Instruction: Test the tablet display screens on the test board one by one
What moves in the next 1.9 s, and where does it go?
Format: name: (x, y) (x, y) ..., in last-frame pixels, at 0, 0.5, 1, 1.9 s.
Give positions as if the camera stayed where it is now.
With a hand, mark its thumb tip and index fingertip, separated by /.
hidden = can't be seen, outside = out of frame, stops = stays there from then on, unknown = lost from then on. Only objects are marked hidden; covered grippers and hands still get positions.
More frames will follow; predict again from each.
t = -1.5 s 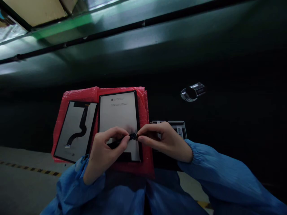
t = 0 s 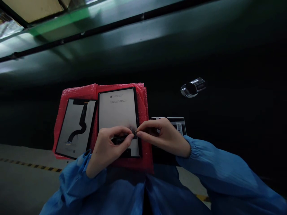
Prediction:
orange flex ribbon cable: (144, 131) (145, 132) (145, 133) (141, 123)
left hand: (132, 134)/(133, 137) (131, 133)/(132, 137) (133, 135)/(135, 138) (94, 140)/(98, 135)
right hand: (134, 136)/(136, 136) (136, 135)/(135, 137) (138, 136)/(137, 139) (143, 150)/(136, 130)

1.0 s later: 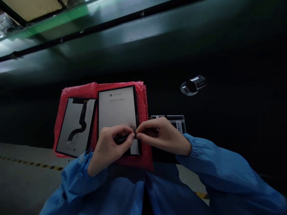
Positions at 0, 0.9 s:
orange flex ribbon cable: (144, 131) (141, 121)
left hand: (133, 134)/(134, 136) (94, 139)/(98, 134)
right hand: (138, 135)/(136, 138) (143, 148)/(136, 129)

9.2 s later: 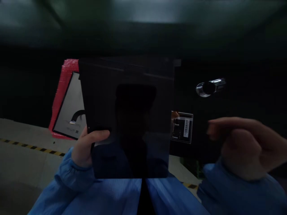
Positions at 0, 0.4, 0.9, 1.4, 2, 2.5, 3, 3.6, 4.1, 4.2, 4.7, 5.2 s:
tablet display screen: hidden hidden (131, 126) (133, 123) (134, 119) (138, 116) (140, 116) (144, 116) (143, 117) (143, 117) (148, 117) (151, 119)
test board with barcode label: (180, 127) (180, 127) (180, 127) (180, 127) (180, 127) (180, 127) (180, 127) (180, 127) (180, 127) (180, 127) (182, 124) (199, 124)
orange flex ribbon cable: (175, 115) (175, 115) (175, 115) hidden hidden (172, 113) (179, 120) (175, 122) (174, 118) (174, 118) (167, 119) (174, 118)

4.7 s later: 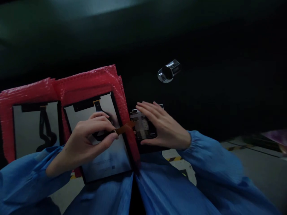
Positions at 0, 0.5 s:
test board with barcode label: (148, 122) (167, 114)
orange flex ribbon cable: (126, 127) (134, 121)
left hand: (115, 133)/(115, 138) (120, 132)/(122, 135)
right hand: (140, 139)/(136, 107) (159, 132)/(158, 99)

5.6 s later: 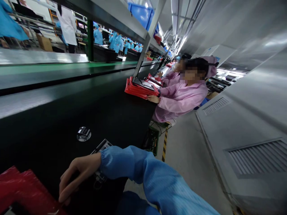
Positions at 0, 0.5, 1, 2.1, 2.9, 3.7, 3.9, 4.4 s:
test board with barcode label: (102, 156) (102, 156) (102, 156) (102, 156) (102, 156) (103, 163) (103, 162) (103, 158)
orange flex ribbon cable: hidden hidden (59, 198) (65, 199) (62, 191) (71, 197) (70, 201) (68, 202)
right hand: (61, 203)/(62, 203) (74, 172)/(63, 168) (73, 209)/(64, 186) (75, 185)/(71, 188) unknown

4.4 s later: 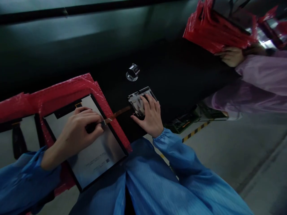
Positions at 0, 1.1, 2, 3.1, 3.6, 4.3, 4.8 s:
tablet display screen: (85, 142) (87, 139) (84, 140) hidden hidden (86, 124) (85, 131)
test board with barcode label: (143, 103) (152, 92) stops
orange flex ribbon cable: (118, 113) (118, 108) (112, 111) hidden hidden (119, 104) (120, 106)
left hand: (101, 123)/(100, 129) (101, 121)/(102, 126) (92, 116)/(96, 123) unknown
right hand: (133, 115)/(141, 96) (141, 117)/(136, 128) (129, 96)/(119, 104) unknown

